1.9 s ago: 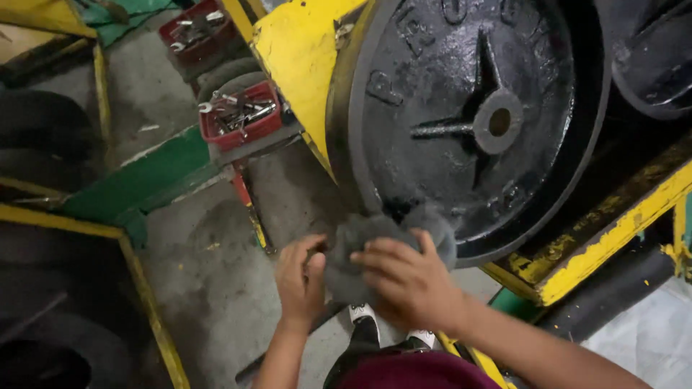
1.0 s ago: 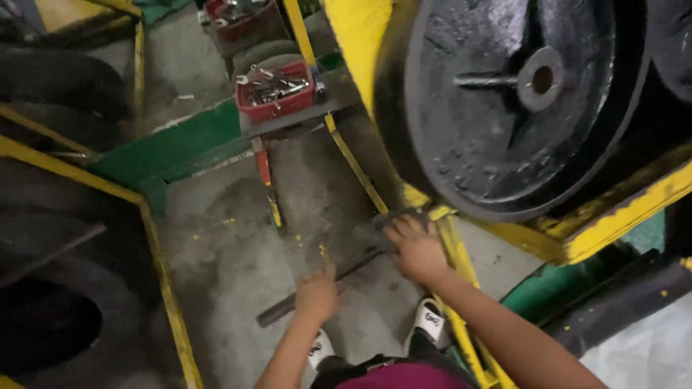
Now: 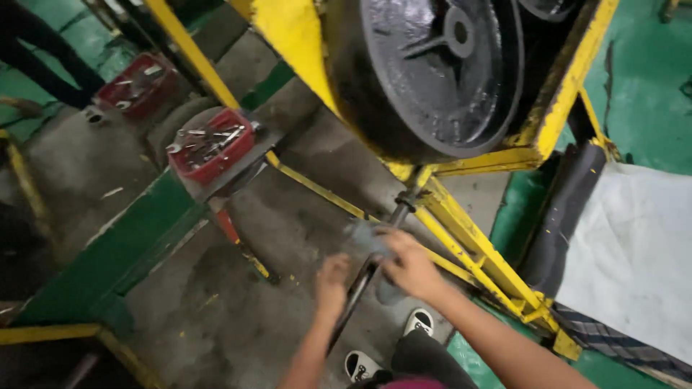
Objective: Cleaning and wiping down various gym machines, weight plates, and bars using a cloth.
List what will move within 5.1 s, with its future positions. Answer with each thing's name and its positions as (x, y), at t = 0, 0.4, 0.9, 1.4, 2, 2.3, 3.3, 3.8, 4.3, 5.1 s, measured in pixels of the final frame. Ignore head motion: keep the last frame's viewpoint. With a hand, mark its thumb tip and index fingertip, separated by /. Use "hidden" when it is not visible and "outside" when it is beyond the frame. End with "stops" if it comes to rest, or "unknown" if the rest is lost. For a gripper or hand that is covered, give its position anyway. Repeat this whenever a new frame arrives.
grey cleaning cloth: (375, 254) (368, 256) (375, 284) (375, 279) (398, 237) (388, 262) (390, 247) (402, 228) (367, 287) (405, 223)
left hand: (346, 270)/(346, 264) (357, 259)/(348, 225) (345, 265)/(360, 255) (385, 284)/(369, 254) (407, 236)/(389, 221) (399, 261)/(383, 238) (402, 255)/(386, 238) (409, 231)/(397, 220) (382, 287)/(370, 256) (417, 232)/(400, 214)
right hand: (375, 268)/(373, 248) (412, 242)/(413, 235) (412, 264)/(411, 263) (374, 302)/(384, 292) (397, 257)/(401, 252) (389, 287)/(397, 281) (385, 252)/(405, 251) (406, 234)/(420, 234) (377, 309)/(385, 298) (394, 226)/(414, 234)

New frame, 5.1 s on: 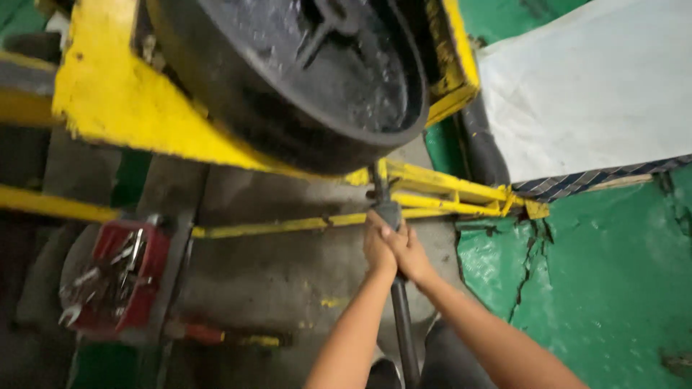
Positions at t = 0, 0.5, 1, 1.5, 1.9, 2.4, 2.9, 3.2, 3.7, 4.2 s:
grey cleaning cloth: (388, 221) (391, 242) (361, 272) (383, 293) (426, 330) (400, 308) (392, 270) (378, 240) (371, 231) (392, 312)
left hand: (404, 223)/(377, 216) (405, 240)/(372, 226) (357, 263)/(350, 251) (410, 312)/(419, 290) (430, 311)/(419, 279) (385, 310)/(353, 280) (399, 277)/(381, 256) (387, 280)/(369, 260) (393, 305)/(372, 281) (405, 324)/(385, 304)
right hand: (384, 233)/(401, 224) (403, 276)/(407, 258) (432, 277)/(430, 265) (435, 282)/(425, 280) (471, 282)/(433, 280) (420, 312)/(424, 281) (391, 303)/(407, 264) (371, 265)/(403, 237) (365, 246)/(394, 224) (389, 337)/(411, 304)

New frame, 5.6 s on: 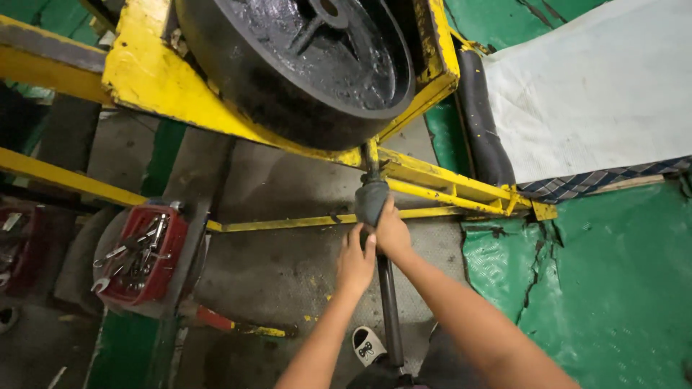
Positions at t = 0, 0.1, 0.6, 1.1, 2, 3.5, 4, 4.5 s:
grey cleaning cloth: (372, 205) (374, 215) (408, 301) (405, 300) outside outside outside outside
left hand: (371, 237)/(359, 223) (375, 249)/(362, 233) (394, 284)/(389, 276) (385, 278)/(377, 260) (653, 311)/(665, 290) (457, 26)/(438, 9) (458, 24)/(446, 9) outside
right hand: (366, 227)/(394, 195) (368, 238)/(396, 203) (417, 310)/(428, 290) (415, 308)/(424, 283) outside outside (438, 9)/outside outside

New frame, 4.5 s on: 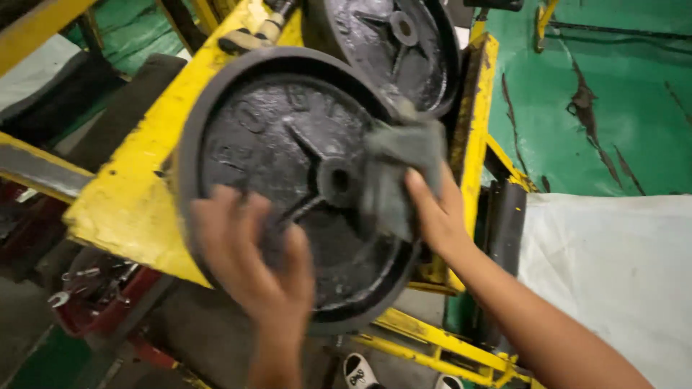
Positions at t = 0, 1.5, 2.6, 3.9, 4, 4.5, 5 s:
grey cleaning cloth: (400, 173) (255, 136) (384, 226) (327, 99) (279, 92) (282, 227) (306, 251)
left hand: (312, 233)/(281, 207) (209, 168)/(168, 136) (234, 218)/(206, 180) (235, 211)/(218, 188) (232, 208)/(210, 185) (226, 205)/(190, 180) (237, 206)/(215, 189)
right hand: (410, 179)/(412, 153) (239, 153)/(245, 114) (380, 227)/(379, 212) (321, 97)/(339, 84) (282, 105)/(294, 85) (299, 232)/(280, 216) (317, 247)/(285, 217)

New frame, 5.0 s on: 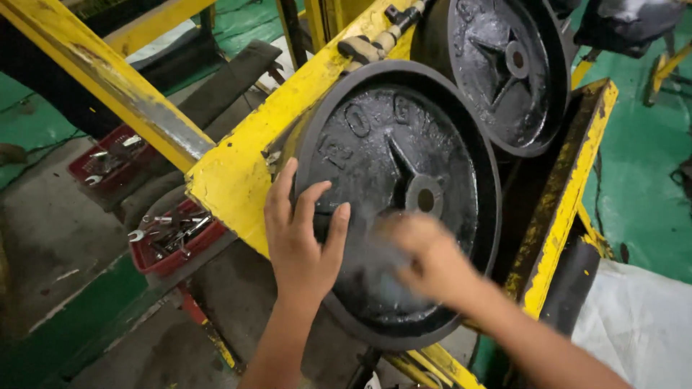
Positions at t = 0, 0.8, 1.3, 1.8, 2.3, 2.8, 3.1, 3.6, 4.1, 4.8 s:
grey cleaning cloth: (387, 265) (387, 203) (447, 252) (445, 253) (397, 281) (348, 198) (382, 171) (394, 172) (431, 172) (430, 239)
right hand: (397, 264)/(376, 227) (359, 242)/(353, 201) (449, 250)/(458, 230) (453, 253)/(467, 234) (396, 311)/(394, 278) (359, 210)/(348, 175) (388, 159)/(390, 132) (395, 153)/(402, 130) (443, 154)/(453, 140) (453, 238)/(462, 216)

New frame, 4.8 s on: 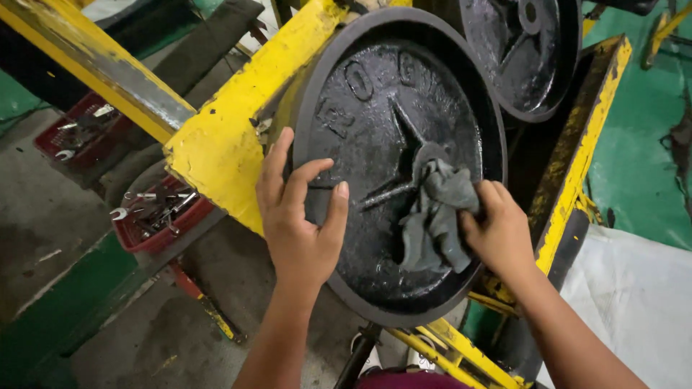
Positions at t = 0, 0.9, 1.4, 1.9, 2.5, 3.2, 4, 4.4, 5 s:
grey cleaning cloth: (439, 214) (399, 256) (489, 188) (407, 133) (478, 167) (471, 231) (430, 240) (400, 253) (522, 264)
left hand: (342, 187)/(329, 168) (340, 189)/(330, 168) (338, 190)/(329, 170) (341, 192)/(330, 172) (340, 190)/(330, 170) (341, 190)/(331, 169) (341, 189)/(330, 170) (342, 190)/(333, 169) (471, 275)/(467, 245)
right hand: (465, 213)/(474, 189) (419, 285)/(378, 256) (495, 199)/(498, 174) (416, 158)/(412, 121) (475, 162)/(483, 149) (474, 219)/(482, 203) (440, 252)/(439, 227) (408, 262)/(409, 233) (527, 269)/(542, 251)

